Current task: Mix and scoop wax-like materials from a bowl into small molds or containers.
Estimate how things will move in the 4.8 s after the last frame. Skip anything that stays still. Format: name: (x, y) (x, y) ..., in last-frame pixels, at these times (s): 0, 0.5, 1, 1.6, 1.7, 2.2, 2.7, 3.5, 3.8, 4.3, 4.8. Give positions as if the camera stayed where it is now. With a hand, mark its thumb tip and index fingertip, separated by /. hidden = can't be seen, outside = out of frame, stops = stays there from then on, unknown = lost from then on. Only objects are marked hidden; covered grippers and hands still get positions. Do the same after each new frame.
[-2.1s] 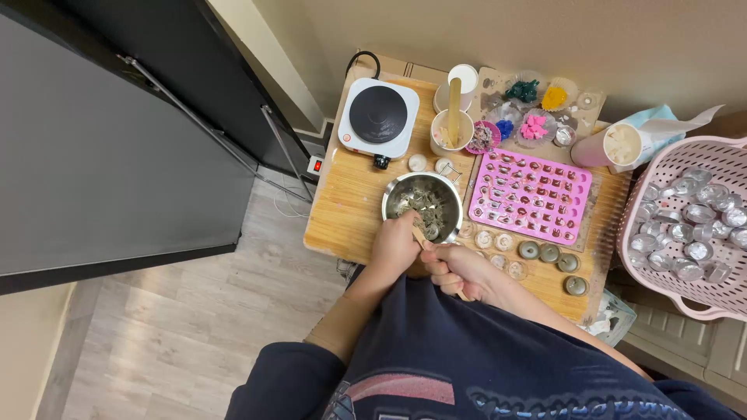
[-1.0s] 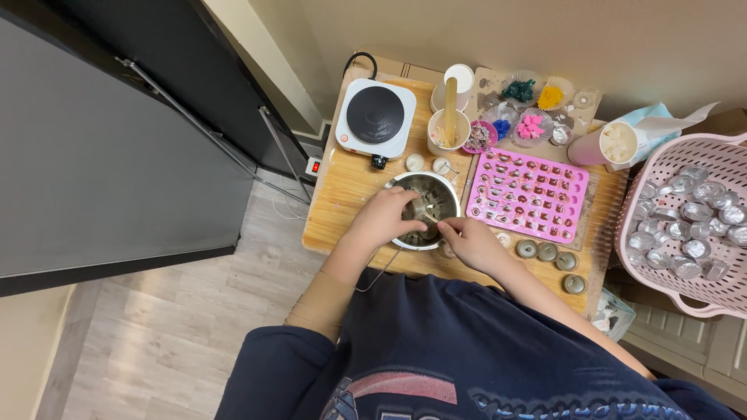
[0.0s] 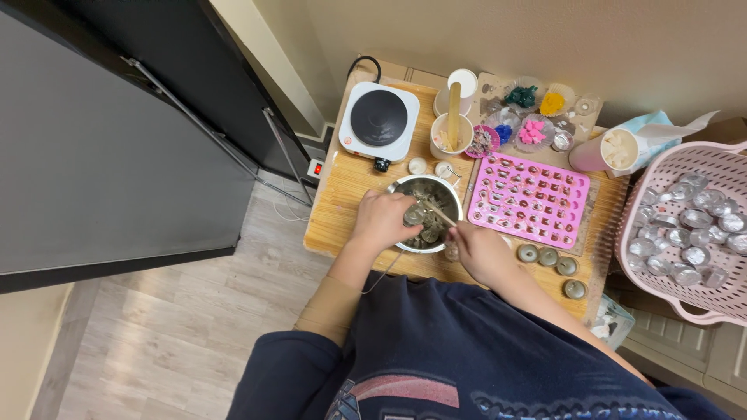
wooden craft stick: (440, 215) (442, 213) (439, 220) (457, 212) (460, 220) (443, 210) (440, 211) (436, 222) (439, 232) (443, 230) (452, 209)
left hand: (420, 228)/(413, 204) (424, 228)/(416, 207) (424, 227)/(416, 207) (425, 210)/(423, 195) (416, 201)/(427, 194) (415, 201)/(429, 198) (418, 205)/(425, 200) (415, 199)/(419, 193) (404, 193)/(424, 196) (426, 222)/(428, 203) (440, 221)/(429, 202)
right hand: (452, 231)/(454, 238) (454, 229)/(455, 239) (448, 234)/(451, 247) (468, 225)/(458, 243) (468, 224)/(458, 240) (459, 226)/(458, 217) (458, 225)/(454, 210) (452, 229)/(455, 224) (454, 240)/(451, 233) (461, 239)/(461, 233) (477, 225)/(474, 212)

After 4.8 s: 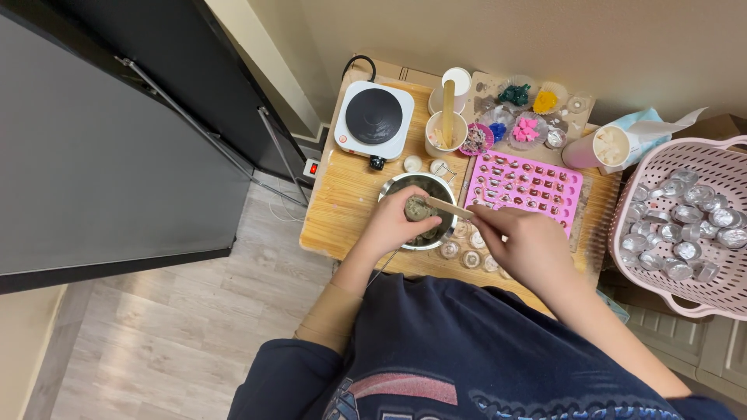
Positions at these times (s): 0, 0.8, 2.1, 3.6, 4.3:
wooden craft stick: (451, 209) (436, 216) (432, 218) (448, 210) (436, 220)
small clear tealight cup: (417, 209) (421, 217) (415, 230) (412, 211) (412, 214)
left hand: (439, 221)/(428, 202) (429, 227)/(424, 213) (413, 246)/(420, 234) (416, 222)/(415, 199) (415, 218)/(415, 201)
right hand: (475, 225)/(472, 212) (468, 239)/(453, 220) (471, 224)/(446, 215) (473, 221)/(468, 213) (458, 230)/(452, 222)

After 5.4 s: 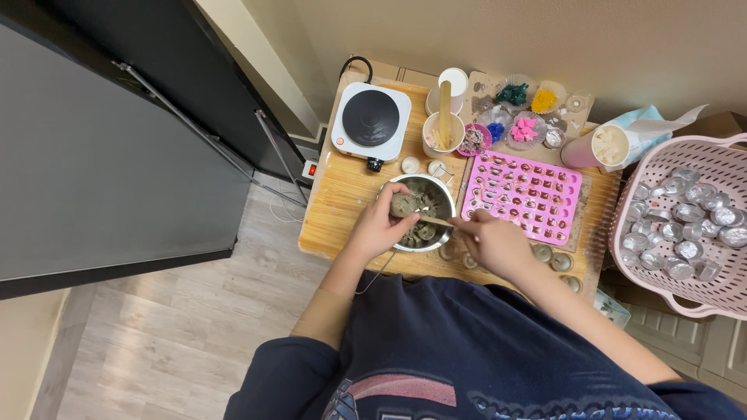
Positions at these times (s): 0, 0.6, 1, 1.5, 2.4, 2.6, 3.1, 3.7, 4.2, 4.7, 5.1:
wooden craft stick: (438, 222) (445, 215) (433, 215) (428, 219) (429, 226) (427, 213) (429, 208) (430, 214) (428, 223) (433, 218) (430, 205)
small clear tealight cup: (403, 205) (401, 209) (414, 213) (417, 219) (415, 228) (412, 217) (412, 211) (413, 214) (414, 224) (413, 220) (411, 212)
left hand: (418, 215)/(406, 194) (427, 215)/(418, 200) (427, 215)/(417, 202) (431, 226)/(419, 209) (419, 242)/(421, 232) (420, 230)/(418, 217) (422, 218)/(418, 202) (420, 218)/(411, 199) (420, 234)/(417, 216) (417, 231)/(420, 217) (414, 226)/(409, 199)
right hand: (462, 237)/(452, 223) (476, 238)/(466, 217) (464, 246)/(452, 219) (462, 253)/(442, 224) (462, 241)/(437, 223) (458, 230)/(442, 216) (459, 236)/(445, 212) (460, 240)/(447, 217) (452, 238)/(437, 226) (456, 229)/(438, 216) (454, 213)/(438, 203)

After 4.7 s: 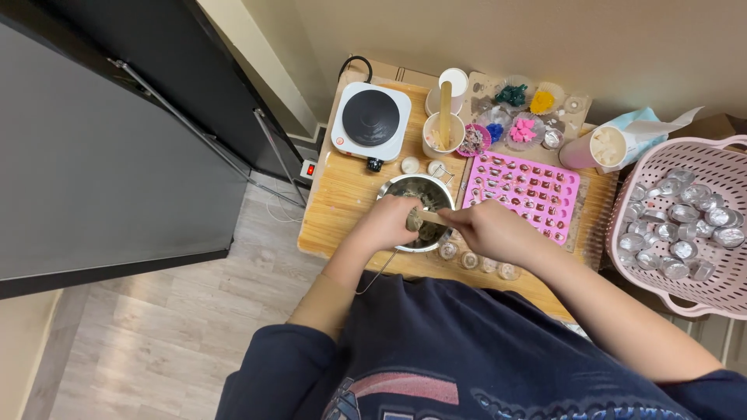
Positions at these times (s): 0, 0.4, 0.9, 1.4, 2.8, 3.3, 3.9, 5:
small clear tealight cup: (413, 219) (411, 211) (409, 213) (404, 215) (415, 208) (412, 208) (402, 200) (407, 211)
left hand: (416, 230)/(420, 216) (413, 225)/(409, 198) (412, 232)/(415, 198) (403, 230)/(410, 206) (413, 207)/(424, 199) (409, 205)/(422, 198) (391, 203)/(402, 184) (402, 190)/(419, 213)
right hand: (456, 229)/(438, 215) (454, 213)/(438, 202) (451, 223)/(435, 209) (459, 229)/(445, 217) (469, 219)/(449, 209) (451, 229)/(442, 225) (460, 225)/(448, 224) (475, 227)/(463, 213)

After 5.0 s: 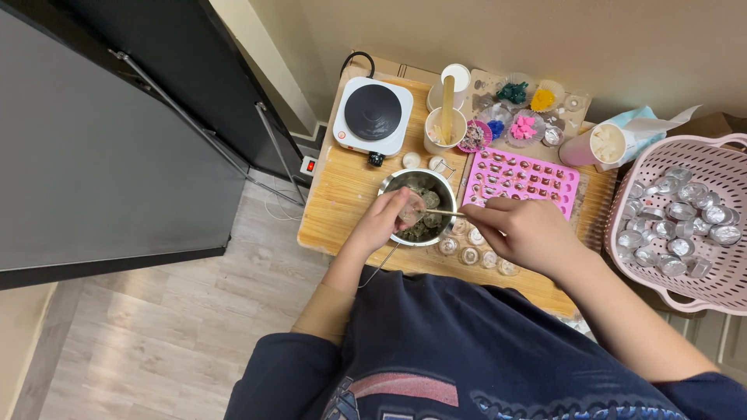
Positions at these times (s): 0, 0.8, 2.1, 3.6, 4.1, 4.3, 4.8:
wooden craft stick: (441, 212) (435, 227) (451, 215) (428, 226) (430, 228) (435, 226) (461, 220)
small clear tealight cup: (410, 209) (423, 217) (404, 198) (390, 199) stops
left hand: (405, 188)/(421, 211) (415, 198)/(432, 222) (387, 175)/(413, 183) (370, 176)/(400, 192) stops
right hand: (479, 226)/(467, 212) (462, 238)/(452, 229) (476, 230)/(461, 225) (451, 244)/(441, 231) (451, 237)/(448, 228) (452, 236)/(451, 225) (478, 233)/(479, 219)

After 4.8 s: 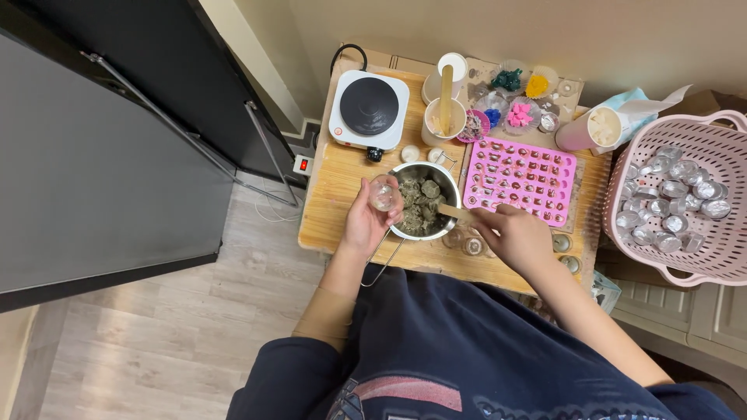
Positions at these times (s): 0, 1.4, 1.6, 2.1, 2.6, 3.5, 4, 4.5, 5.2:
wooden craft stick: (458, 213) (430, 214) (431, 213) (435, 218) (428, 218) (424, 206) (426, 209) (433, 220) (440, 221)
small clear tealight cup: (383, 195) (414, 213) (414, 214) (421, 212) (414, 206) (393, 189) (406, 202) (411, 210) (426, 217)
left hand: (362, 177)/(394, 187) (411, 186)/(429, 212) (414, 188)/(431, 212) (419, 191)/(434, 213) (407, 182)/(425, 199) (375, 167)/(399, 173) (391, 173)/(416, 186) (404, 178)/(426, 197) (429, 188)/(443, 215)
right hand: (476, 226)/(475, 212) (480, 234)/(444, 209) (478, 228)/(445, 211) (476, 230)/(448, 215) (458, 234)/(441, 216) (453, 227)/(436, 211) (465, 235)/(445, 212) (471, 228)/(454, 216) (497, 242)/(457, 219)

